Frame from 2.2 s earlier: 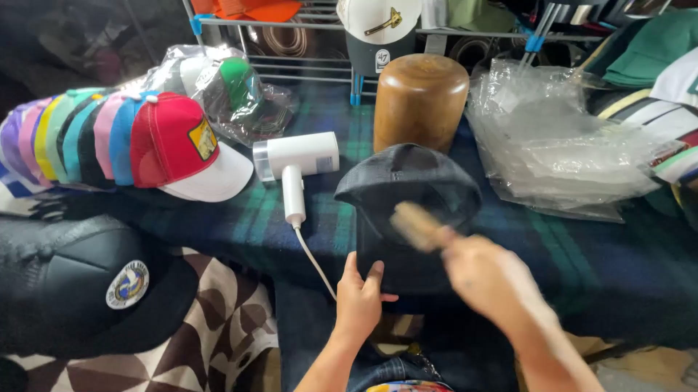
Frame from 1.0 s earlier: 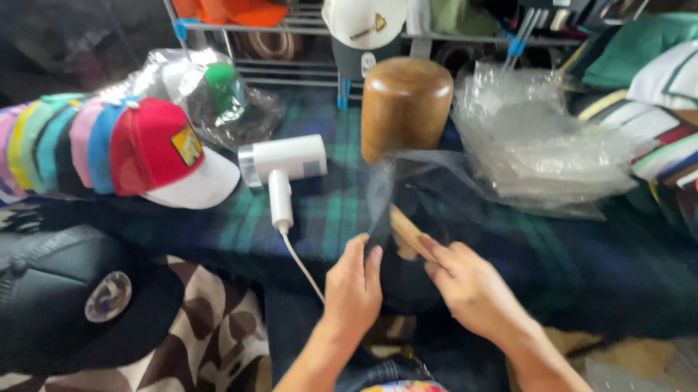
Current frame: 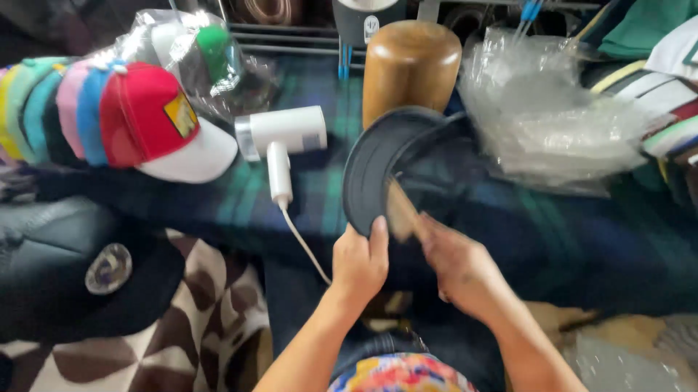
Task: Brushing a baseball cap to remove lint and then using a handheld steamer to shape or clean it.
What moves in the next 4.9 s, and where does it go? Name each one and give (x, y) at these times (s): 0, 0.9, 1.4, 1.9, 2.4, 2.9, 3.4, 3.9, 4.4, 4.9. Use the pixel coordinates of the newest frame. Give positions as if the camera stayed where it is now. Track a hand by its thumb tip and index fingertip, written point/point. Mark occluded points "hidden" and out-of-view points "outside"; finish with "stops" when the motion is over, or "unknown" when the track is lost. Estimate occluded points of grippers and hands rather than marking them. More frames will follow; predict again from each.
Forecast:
navy trucker cap with eagle emblem: (412, 172) (401, 196) (405, 188) (403, 197) (407, 172) (414, 177) (433, 181) (437, 172) (417, 167) (412, 193)
wooden-handled brush: (408, 216) (471, 221) (401, 249) (478, 219) (451, 211) (433, 264) (408, 258) (442, 222) (510, 183) (439, 153)
left hand: (380, 223)/(378, 222) (352, 224)/(342, 210) (365, 222)/(356, 218) (356, 222)/(321, 211) (355, 169)/(351, 177) (374, 151)/(370, 139) (404, 154)/(406, 139) (401, 155)/(402, 139) (373, 168)/(365, 146) (381, 203)/(377, 187)
right hand: (429, 255)/(420, 230) (487, 261)/(481, 227) (424, 281)/(409, 248) (496, 255)/(489, 221) (483, 246)/(468, 212) (470, 280)/(448, 263) (435, 276)/(414, 260) (472, 248)/(461, 232) (509, 224)/(518, 209) (439, 183)/(432, 189)

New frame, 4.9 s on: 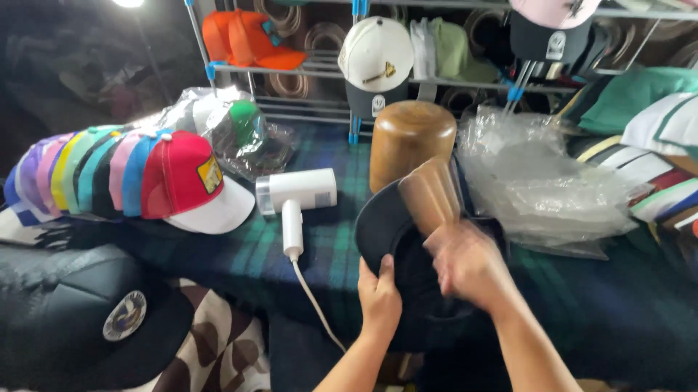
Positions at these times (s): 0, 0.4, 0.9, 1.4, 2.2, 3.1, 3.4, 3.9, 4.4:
navy trucker cap with eagle emblem: (414, 248) (417, 248) (418, 221) (396, 240) (419, 155) (421, 160) (422, 186) (413, 215) (413, 221)
wooden-handled brush: (438, 212) (521, 225) (532, 274) (533, 268) stops
left hand: (386, 257)/(382, 241) (361, 249)/(357, 235) (366, 258)/(386, 244) (360, 237)/(348, 222) (389, 124)/(388, 107) (370, 119)/(369, 124) (366, 141)/(367, 143) (375, 219)/(359, 199) (399, 138)/(399, 130)
right hand: (438, 240)/(432, 245) (518, 244)/(511, 257) (494, 246)/(488, 235) (437, 223)/(438, 211) (452, 122)/(451, 107) (467, 144)/(457, 137) (481, 161)/(467, 156) (472, 220)/(477, 206) (455, 140)/(430, 143)

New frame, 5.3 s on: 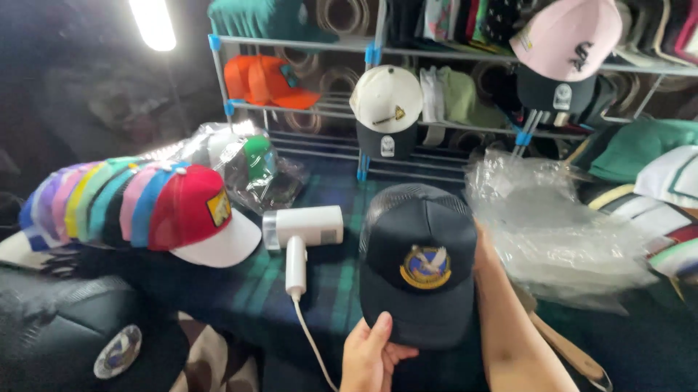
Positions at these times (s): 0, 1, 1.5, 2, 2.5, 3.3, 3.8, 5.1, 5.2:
wooden-handled brush: (551, 332) (536, 241) (458, 194) (441, 178) (438, 181) (452, 183) (460, 208) (467, 195) (475, 208)
left hand: (386, 315)/(397, 310) (454, 254)/(444, 224) (457, 249)/(442, 220) (459, 248)/(441, 220) (459, 244)/(442, 218) (460, 247)/(440, 221) (403, 203)/(407, 193) (397, 203)/(407, 193) (396, 204)/(406, 193)
right hand: (465, 212)/(454, 201) (558, 276)/(551, 257) (474, 203)/(467, 205) (466, 183)/(459, 184) (463, 186)/(452, 184) (476, 192)/(469, 190) (478, 235)/(474, 216) (486, 223)/(478, 211) (494, 226)/(484, 217)

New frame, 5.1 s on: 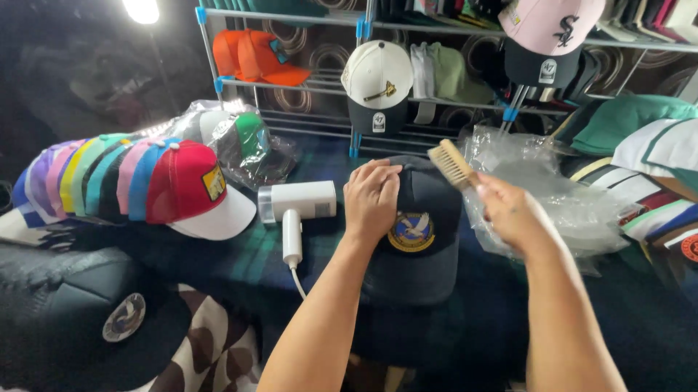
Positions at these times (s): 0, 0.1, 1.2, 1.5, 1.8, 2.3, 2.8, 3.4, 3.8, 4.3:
navy trucker cap with eagle emblem: (412, 231) (413, 235) (412, 235) (410, 245) (403, 231) (407, 226) (406, 228) (402, 230) stops
wooden-handled brush: (461, 171) (469, 185) (484, 184) (432, 130) (440, 170) (350, 177) (345, 183) (337, 191) (349, 200) (334, 227)
left hand: (393, 180)/(403, 170) (393, 181)/(402, 170) (397, 177)/(403, 171) (458, 174)/(422, 131) (427, 178)/(427, 159) (335, 178)/(337, 188) (355, 167)/(357, 172) (321, 206)/(325, 204) (345, 224)/(339, 201) (338, 232)/(333, 209)
right hand: (479, 198)/(472, 187) (487, 201)/(478, 194) (493, 205)/(494, 199) (437, 181)/(447, 155) (411, 223)/(416, 201) (413, 224)/(416, 204) (414, 225)/(419, 205) (415, 224)/(417, 205) (429, 189)/(430, 173) (426, 188)/(428, 173)

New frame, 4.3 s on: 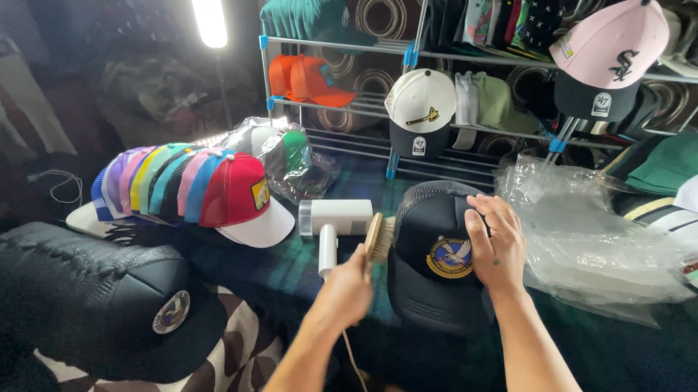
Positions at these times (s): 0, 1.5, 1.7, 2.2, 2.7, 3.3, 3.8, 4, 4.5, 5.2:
wooden-handled brush: (374, 244) (384, 208) (381, 192) (443, 200) (466, 188) (468, 180) (438, 160) (463, 181) (419, 165) (416, 187)
left hand: (378, 249)/(374, 226) (374, 220)/(374, 217) (371, 216)/(368, 199) (412, 216)/(433, 189) (439, 183)/(454, 175) (450, 173)/(457, 175) (419, 158)/(425, 153) (442, 174)/(452, 170) (400, 164)/(405, 174) (391, 212)/(403, 205)
right hand: (468, 212)/(470, 197) (469, 215)/(471, 201) (469, 213)/(472, 199) (472, 214)/(481, 205) (466, 228)/(471, 212) (453, 247)/(459, 226) stops

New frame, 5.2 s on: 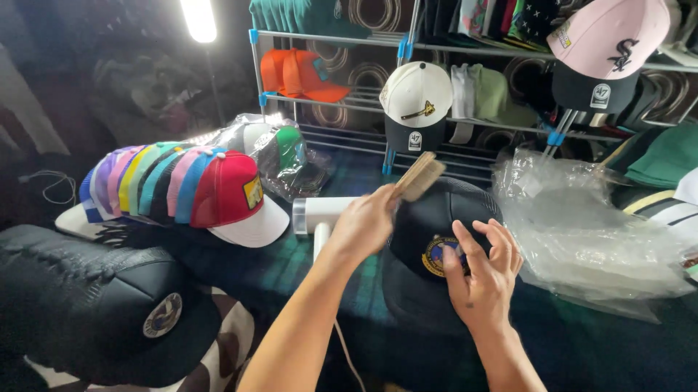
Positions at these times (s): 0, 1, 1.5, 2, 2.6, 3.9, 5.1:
navy trucker cap with eagle emblem: (436, 255) (439, 256) (437, 252) (459, 234) (453, 255) (452, 253) (443, 250)
wooden-handled brush: (410, 183) (366, 238) (385, 193) (426, 221) (500, 184) (484, 183) (422, 279)
left hand: (384, 210)/(396, 201) (351, 263)/(358, 248) (360, 222)/(372, 192) (443, 258)/(431, 271) (455, 260)/(439, 234) (476, 249)/(457, 215) (348, 304)/(401, 289)
right hand: (449, 248)/(454, 228) (449, 251)/(452, 229) (450, 248)/(453, 226) (441, 299)/(441, 243) (521, 188)/(513, 184) (500, 194)/(506, 206) (438, 299)/(440, 278)

